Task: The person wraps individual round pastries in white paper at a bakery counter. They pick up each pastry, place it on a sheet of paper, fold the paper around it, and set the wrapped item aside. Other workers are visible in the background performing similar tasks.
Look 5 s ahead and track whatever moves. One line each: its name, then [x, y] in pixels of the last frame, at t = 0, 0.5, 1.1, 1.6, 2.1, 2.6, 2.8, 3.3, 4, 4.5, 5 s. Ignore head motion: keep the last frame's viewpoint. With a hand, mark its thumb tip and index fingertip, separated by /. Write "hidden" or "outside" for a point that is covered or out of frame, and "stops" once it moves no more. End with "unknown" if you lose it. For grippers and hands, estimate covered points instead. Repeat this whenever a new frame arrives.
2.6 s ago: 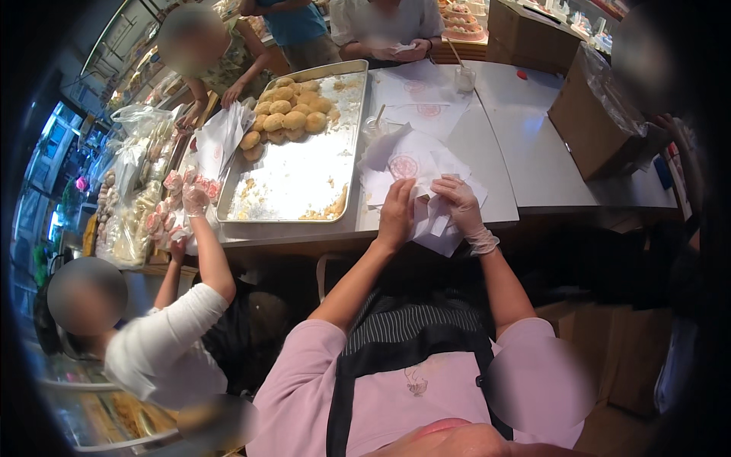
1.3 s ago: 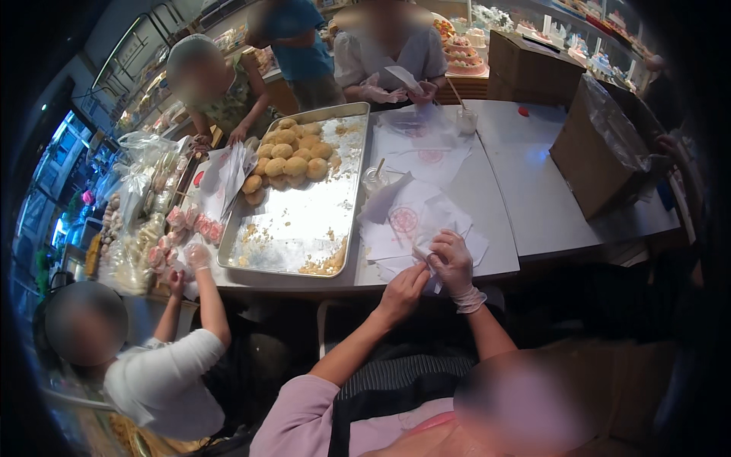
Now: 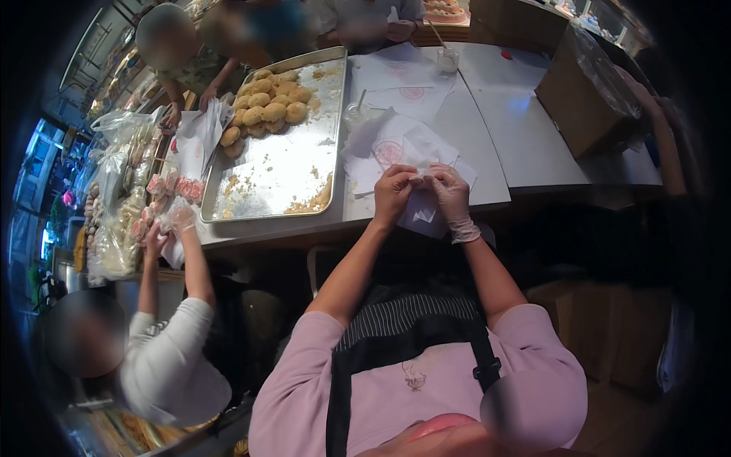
pastry wrapped in white paper with red stamp: [421, 181] [416, 165] [417, 175] [417, 175] [406, 174] [416, 186] [414, 179] [412, 175] stops
left hand: [417, 180]/[419, 175] [408, 160]/[401, 157] [415, 171]/[401, 161] [410, 159]/[401, 150] [396, 181]/[395, 176] [423, 215]/[416, 193] [421, 209]/[416, 199] [414, 186]/[413, 185] [410, 185]/[416, 179] [415, 185]/[417, 180] [417, 188]/[419, 175]
right hand: [430, 178]/[431, 176] [419, 166]/[414, 154] [417, 167]/[424, 165] [424, 169]/[429, 162] [429, 179]/[417, 171] [416, 184]/[417, 178] [415, 183]/[414, 177] [425, 192]/[414, 180] [424, 186]/[420, 181] stops

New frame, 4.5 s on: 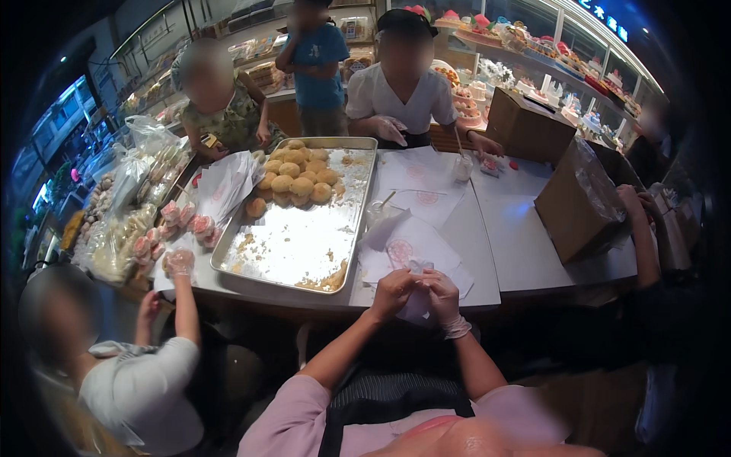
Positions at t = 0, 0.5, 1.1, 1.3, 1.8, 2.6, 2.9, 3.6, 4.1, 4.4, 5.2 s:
thin wooden stick: [387, 200] [387, 200] [387, 200] [387, 200] [380, 196] [407, 195] [421, 202] [450, 250] [389, 200] stops
left hand: [416, 283]/[419, 279] [417, 286]/[420, 275] [415, 281]/[417, 278] [415, 281]/[418, 279] [416, 281]/[419, 278] [414, 281]/[418, 278] [415, 282]/[418, 279] [413, 284]/[417, 281] [412, 282]/[417, 278] [418, 281]/[418, 278] [412, 270]/[405, 271]
right hand: [424, 284]/[422, 282] [424, 283]/[421, 281] [434, 250]/[433, 248] [410, 213]/[417, 200] [385, 183]/[384, 184] [440, 181]/[432, 186] [466, 194]/[454, 197] [485, 236]/[476, 241] [400, 188]/[400, 189] [426, 228]/[421, 224] [415, 271]/[417, 255]

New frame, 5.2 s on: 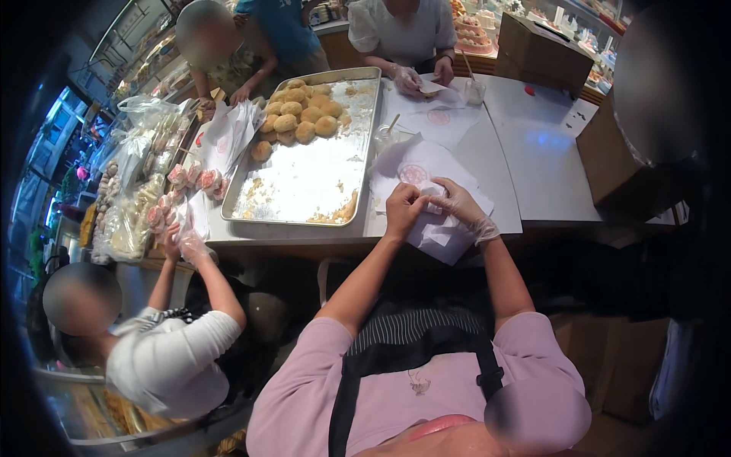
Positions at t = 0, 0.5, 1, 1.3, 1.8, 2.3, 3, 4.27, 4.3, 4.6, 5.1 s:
pastry wrapped in white paper with red stamp: [432, 195] [434, 198] [432, 204] [448, 199] [529, 179] stops
round golden pastry: hidden hidden hidden hidden hidden hidden [310, 136] [367, 155] [390, 155] [423, 162] [413, 173]
left hand: [426, 197]/[419, 198] [433, 198]/[426, 188] [429, 188]/[424, 192] [435, 186]/[427, 171] [417, 198]/[414, 190] [419, 196]/[422, 195] [423, 209]/[422, 195] [409, 195]/[412, 201] stops
right hand: [429, 198]/[431, 182] [434, 203]/[439, 181] [432, 207]/[428, 191] [450, 195]/[449, 183] [525, 180]/[528, 165] [313, 92]/[290, 76] [314, 144]/[309, 126] [366, 174]/[363, 142] [380, 173]/[380, 141] [410, 175]/[424, 143] [415, 185]/[419, 159]

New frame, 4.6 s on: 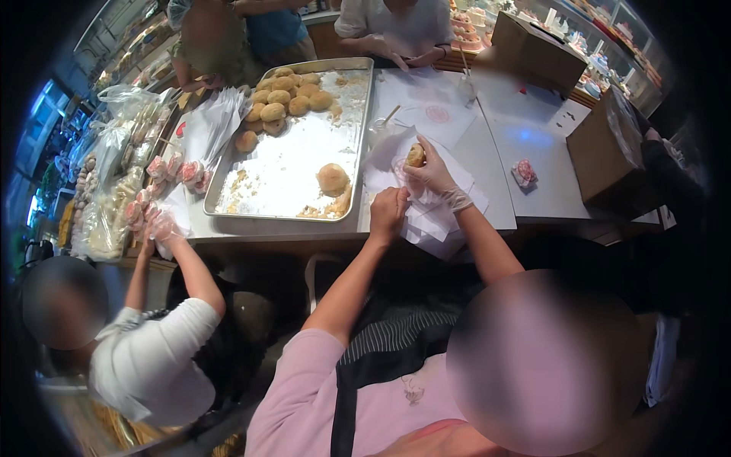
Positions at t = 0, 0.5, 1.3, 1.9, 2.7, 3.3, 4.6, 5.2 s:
round golden pastry: [417, 155] [406, 166] [404, 164] [411, 177] [416, 173] [400, 187] [406, 182] [413, 183]
white wrapping paper sheet: [415, 186] [415, 186] [433, 179] [436, 200] [427, 180] [404, 194] [429, 191] [428, 188]
left hand: [405, 188]/[405, 196] [403, 190]/[404, 196] [422, 196]/[424, 194] [419, 211]/[418, 208] [410, 173]/[404, 170] [398, 200]/[388, 195] [384, 193]/[373, 176] [408, 184]/[409, 178]
right hand: [403, 168]/[417, 137] [407, 179]/[412, 152] [443, 193]/[441, 187] [429, 182]/[421, 172] [428, 174]/[425, 155] [419, 191]/[413, 172] [426, 193]/[416, 180] [430, 190]/[422, 172]

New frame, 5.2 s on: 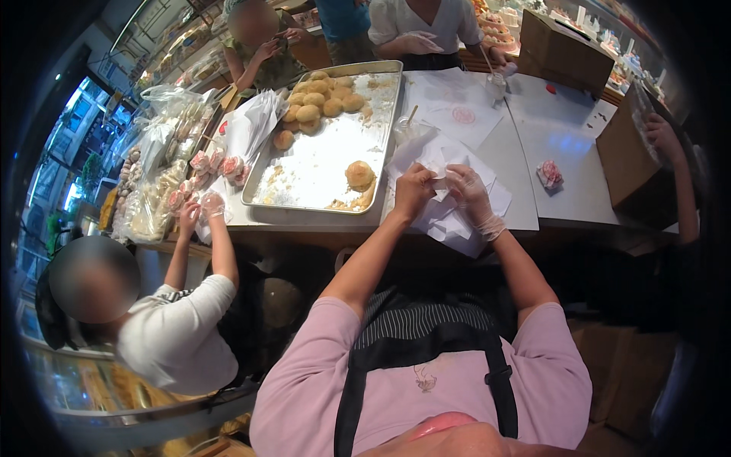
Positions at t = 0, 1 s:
left hand: [434, 182]/[435, 177] [446, 227]/[445, 204]

